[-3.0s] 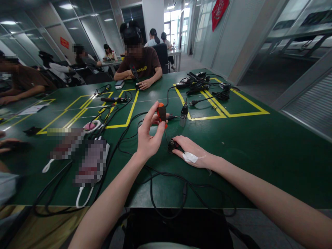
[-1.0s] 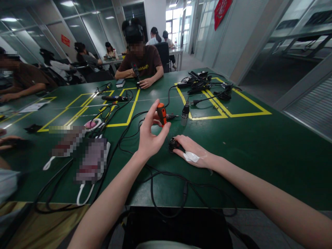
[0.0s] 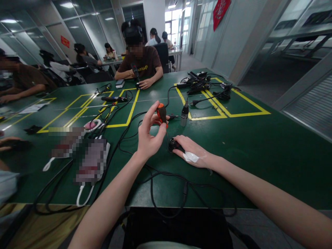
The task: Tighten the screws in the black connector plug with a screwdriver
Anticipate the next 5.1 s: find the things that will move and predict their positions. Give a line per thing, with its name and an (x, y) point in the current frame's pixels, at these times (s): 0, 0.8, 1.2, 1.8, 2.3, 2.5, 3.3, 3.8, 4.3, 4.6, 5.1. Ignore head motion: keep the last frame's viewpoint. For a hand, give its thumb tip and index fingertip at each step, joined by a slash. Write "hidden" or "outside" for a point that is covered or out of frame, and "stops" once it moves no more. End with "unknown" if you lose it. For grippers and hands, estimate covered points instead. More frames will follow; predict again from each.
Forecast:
left hand: (167, 125)/(158, 102) (170, 125)/(158, 102) (171, 125)/(160, 103) (171, 125)/(158, 102) (170, 125)/(159, 103) (171, 125)/(158, 101) (171, 125)/(161, 103) (171, 126)/(165, 109) (168, 126)/(156, 101) stops

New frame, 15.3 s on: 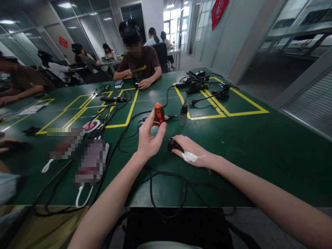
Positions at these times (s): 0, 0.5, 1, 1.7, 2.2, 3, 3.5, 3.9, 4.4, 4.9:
left hand: (165, 124)/(162, 105) (163, 124)/(154, 100) (163, 124)/(154, 101) (165, 124)/(152, 99) (168, 124)/(155, 102) (167, 124)/(151, 100) (165, 124)/(152, 102) (167, 125)/(154, 103) (164, 124)/(152, 101) (169, 124)/(156, 102)

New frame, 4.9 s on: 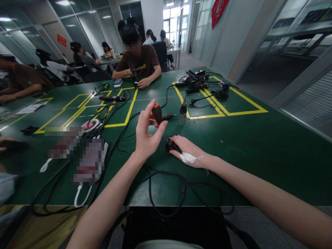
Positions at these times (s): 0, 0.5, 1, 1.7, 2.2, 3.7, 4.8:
left hand: (168, 124)/(155, 101) (165, 125)/(155, 101) (168, 125)/(154, 102) (163, 125)/(152, 102) (164, 125)/(150, 102) (164, 127)/(154, 107) (162, 127)/(150, 103)

